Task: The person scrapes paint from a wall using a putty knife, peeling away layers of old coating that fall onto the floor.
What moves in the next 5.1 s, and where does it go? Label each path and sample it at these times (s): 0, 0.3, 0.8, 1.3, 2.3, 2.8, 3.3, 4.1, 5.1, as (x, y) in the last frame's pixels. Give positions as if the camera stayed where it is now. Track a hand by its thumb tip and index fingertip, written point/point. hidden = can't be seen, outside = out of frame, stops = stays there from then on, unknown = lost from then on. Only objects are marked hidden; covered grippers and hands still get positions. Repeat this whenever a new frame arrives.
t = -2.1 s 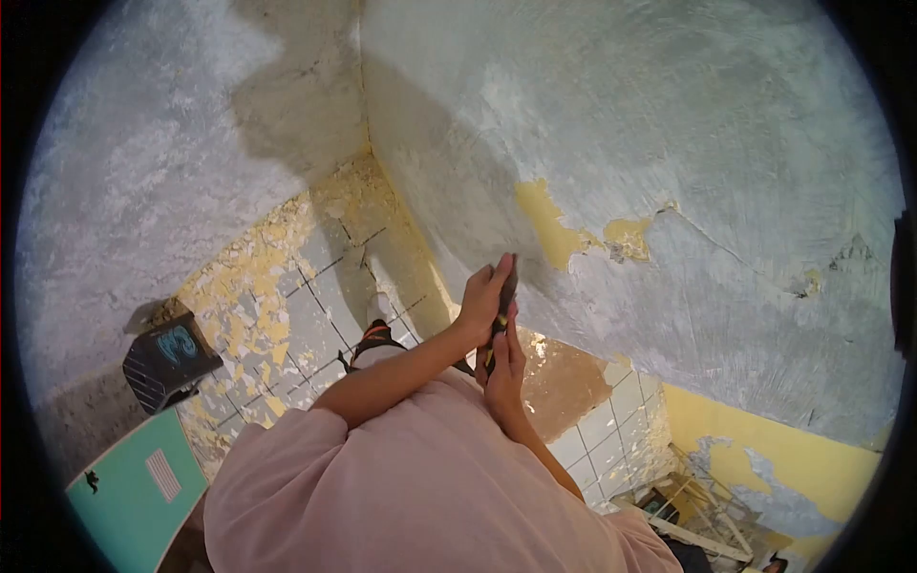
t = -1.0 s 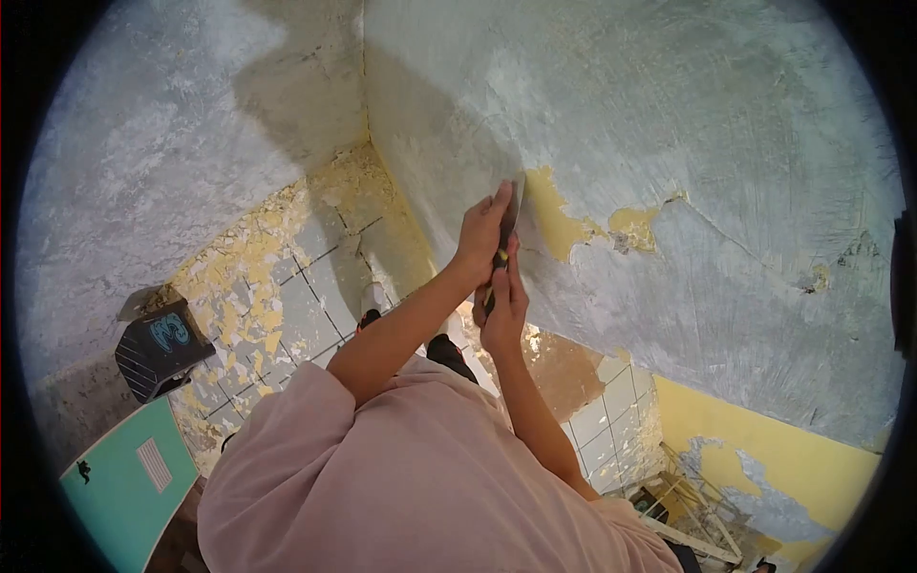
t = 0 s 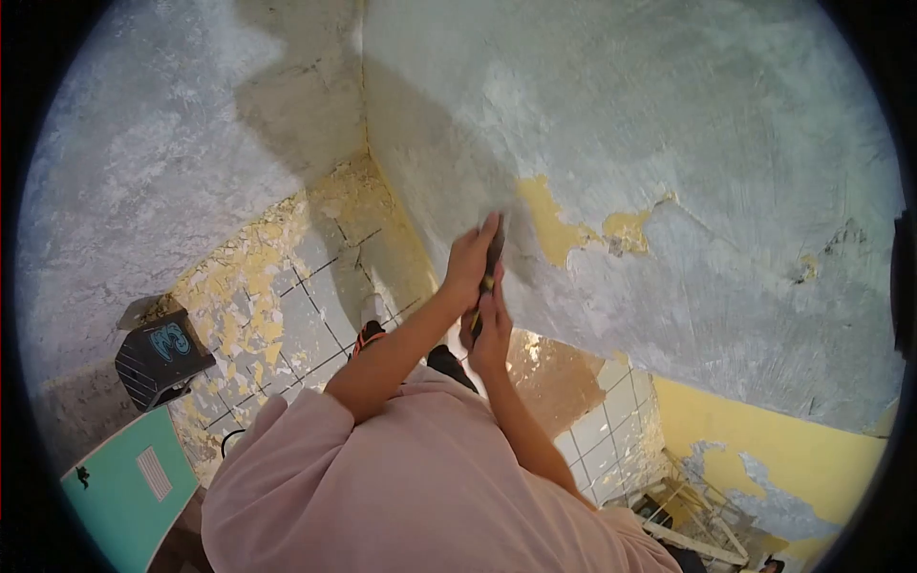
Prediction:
putty knife with black and yellow handle: (490, 269) (491, 266) (506, 261) (494, 288) (487, 287) (501, 248) (505, 267) (506, 272) (508, 292)
left hand: (494, 217)/(498, 248) (497, 214)/(497, 245) (502, 205)/(502, 236) (504, 229)/(497, 262) (493, 217)/(499, 249) (500, 204)/(501, 235) (505, 212)/(507, 242) (512, 217)/(509, 250) (513, 237)/(510, 267)
right hand: (488, 297)/(497, 270) (490, 295)/(500, 269) (496, 289)/(506, 263) (491, 303)/(500, 277) (490, 298)/(498, 273) (494, 287)/(503, 261) (501, 300)/(511, 271) (502, 307)/(509, 278) (504, 320)/(508, 294)

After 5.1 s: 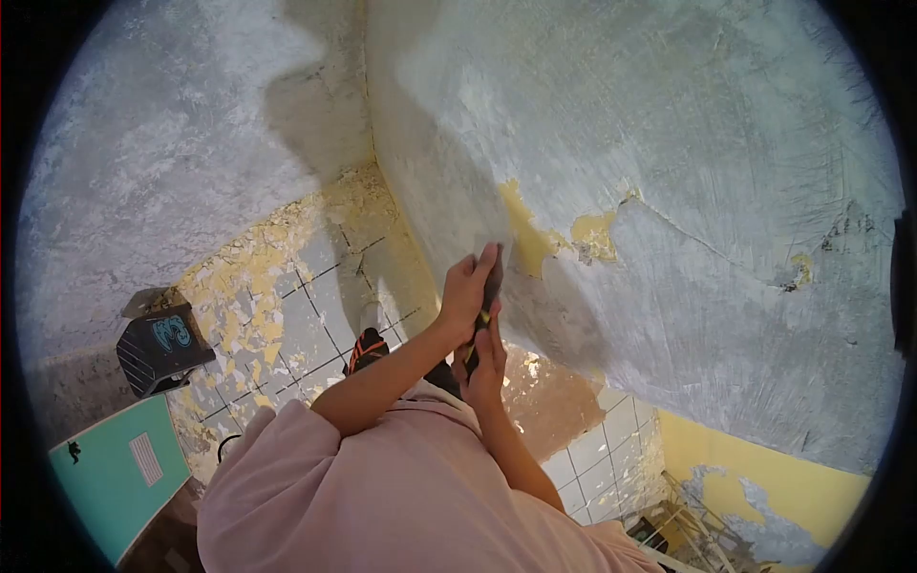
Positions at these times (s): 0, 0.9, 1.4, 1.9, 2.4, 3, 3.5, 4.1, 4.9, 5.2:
putty knife with black and yellow handle: (487, 302) (480, 296) (494, 260) (484, 310) (494, 258) (498, 271) (496, 304) (497, 295) (492, 263) (483, 278)
left hand: (493, 246)/(490, 277) (487, 243)/(489, 274) (492, 204)/(500, 241) (493, 247)/(490, 280) (495, 204)/(500, 243) (496, 215)/(501, 252) (508, 249)/(500, 271) (509, 242)/(502, 264) (502, 213)/(500, 238) (496, 226)/(492, 252)
right hand: (482, 331)/(489, 304) (475, 328)/(486, 299) (485, 306)/(497, 274) (480, 323)/(495, 293) (487, 308)/(498, 277) (491, 308)/(506, 278) (493, 331)/(501, 306) (490, 324)/(503, 295) (487, 302)/(499, 272) (480, 311)/(489, 284)

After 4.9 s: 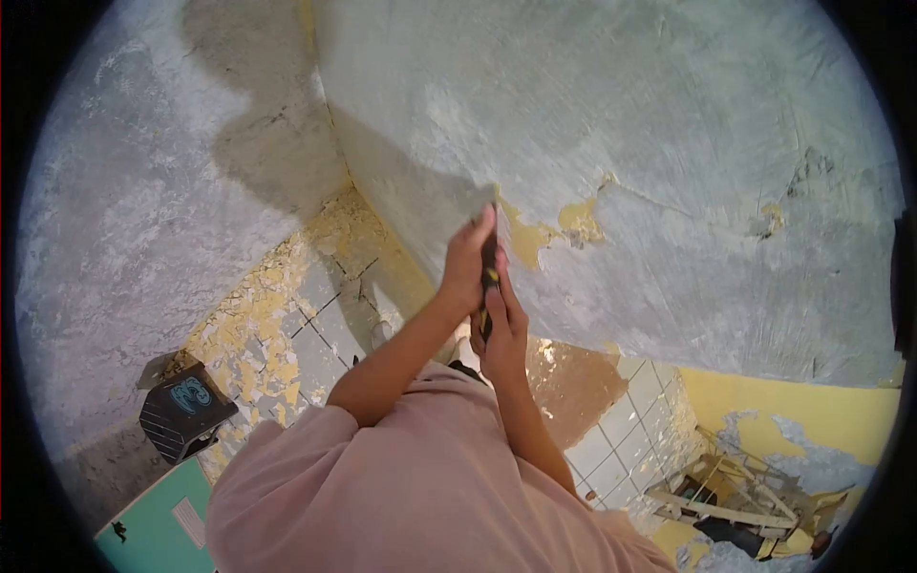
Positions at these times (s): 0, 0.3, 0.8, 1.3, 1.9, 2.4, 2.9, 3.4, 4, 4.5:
putty knife with black and yellow handle: (490, 264) (485, 279) (504, 319) (527, 343) (531, 331) (530, 333) (527, 316) (530, 329) (527, 326) (545, 336)
left hand: (490, 215)/(493, 239) (487, 228)/(488, 253) (507, 266)/(507, 287) (524, 296)/(528, 314) (525, 283)/(532, 303) (524, 284)/(530, 305) (515, 262)/(526, 286) (521, 277)/(528, 298) (518, 269)/(525, 294) (530, 277)/(547, 307)
right hand: (494, 301)/(499, 270) (488, 311)/(491, 284) (506, 343)/(514, 312) (531, 370)/(529, 346) (534, 359)/(536, 330) (534, 360)/(534, 331) (534, 342)/(534, 311) (533, 358)/(533, 329) (530, 352)/(533, 323) (555, 372)/(557, 333)

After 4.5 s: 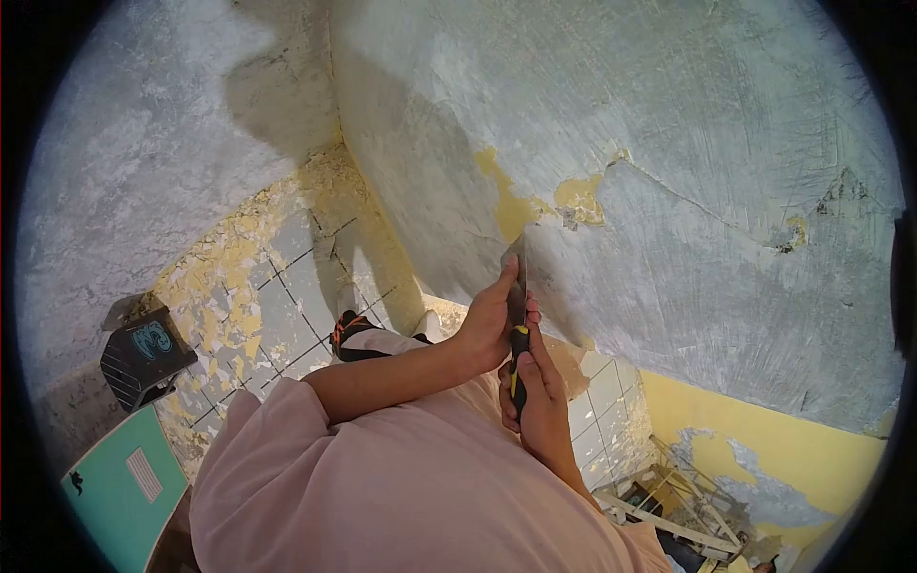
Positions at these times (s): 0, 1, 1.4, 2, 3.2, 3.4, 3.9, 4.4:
putty knife with black and yellow handle: (519, 318) (515, 320) (507, 316) (501, 311) (494, 300) (490, 323) (482, 319) (474, 320)
left hand: (512, 253)/(524, 288) (505, 250)/(514, 283) (504, 245)/(510, 282) (496, 248)/(505, 281) (490, 238)/(495, 274) (493, 239)/(496, 280) (479, 236)/(490, 276) (479, 235)/(493, 276)
right hand: (524, 359)/(532, 317) (513, 381)/(552, 336) (510, 356)/(518, 323) (503, 357)/(511, 325) (497, 343)/(500, 313) (495, 348)/(497, 315) (482, 348)/(485, 317) (479, 348)/(480, 315)

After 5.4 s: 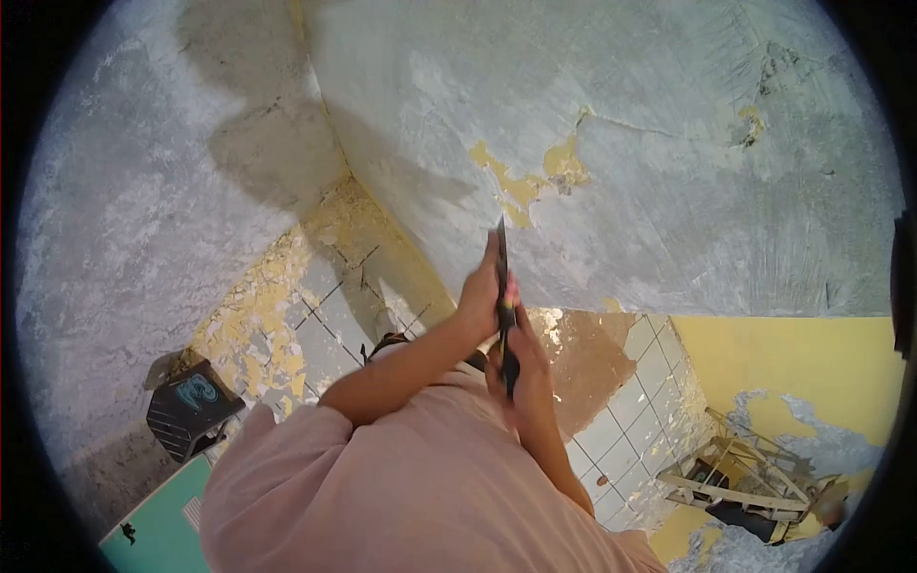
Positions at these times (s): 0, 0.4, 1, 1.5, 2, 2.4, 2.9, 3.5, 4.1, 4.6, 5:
putty knife with black and yellow handle: (506, 302) (520, 317) (513, 284) (512, 298) (515, 296) (523, 303) (530, 335) (532, 318) (530, 309) (524, 326) (520, 292)
left hand: (493, 232)/(506, 271) (509, 243)/(522, 274) (496, 220)/(513, 261) (497, 233)/(509, 275) (505, 232)/(516, 274) (507, 226)/(516, 265) (524, 297)/(535, 316) (520, 258)/(537, 293) (516, 242)/(529, 281) (512, 250)/(529, 296) (512, 230)/(529, 271)
right hand: (518, 332)/(514, 302) (527, 338)/(526, 312) (526, 324)/(526, 296) (521, 331)/(520, 305) (523, 334)/(524, 307) (527, 330)/(525, 304) (547, 367)/(528, 370) (540, 337)/(524, 353) (535, 329)/(516, 335) (528, 338)/(512, 352) (530, 325)/(512, 332)

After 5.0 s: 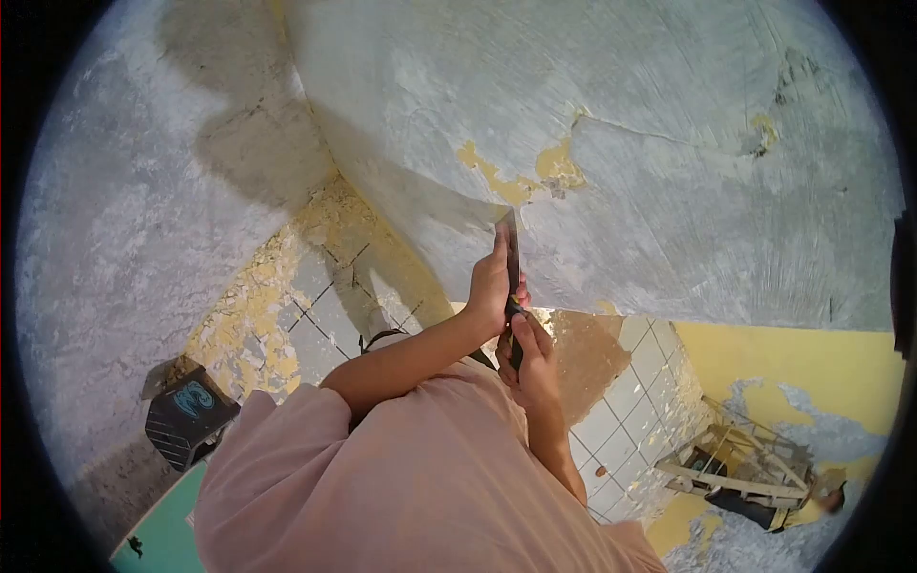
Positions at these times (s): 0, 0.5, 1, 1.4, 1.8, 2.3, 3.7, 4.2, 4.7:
putty knife with black and yellow handle: (513, 295) (518, 330) (510, 315) (514, 333) (516, 342) (519, 318) (494, 324) (495, 286) (489, 277)
left hand: (503, 231)/(522, 273) (503, 244)/(517, 298) (500, 246)/(514, 288) (503, 256)/(515, 305) (508, 263)/(519, 307) (507, 249)/(520, 292) (492, 278)/(498, 303) (502, 251)/(503, 270) (499, 244)/(500, 259)
right hand: (524, 329)/(505, 337) (523, 339)/(510, 355) (518, 329)/(502, 339) (522, 350)/(506, 359) (524, 352)/(508, 364) (528, 343)/(511, 357) (501, 343)/(485, 348) (494, 310)/(479, 306) (478, 298)/(467, 298)

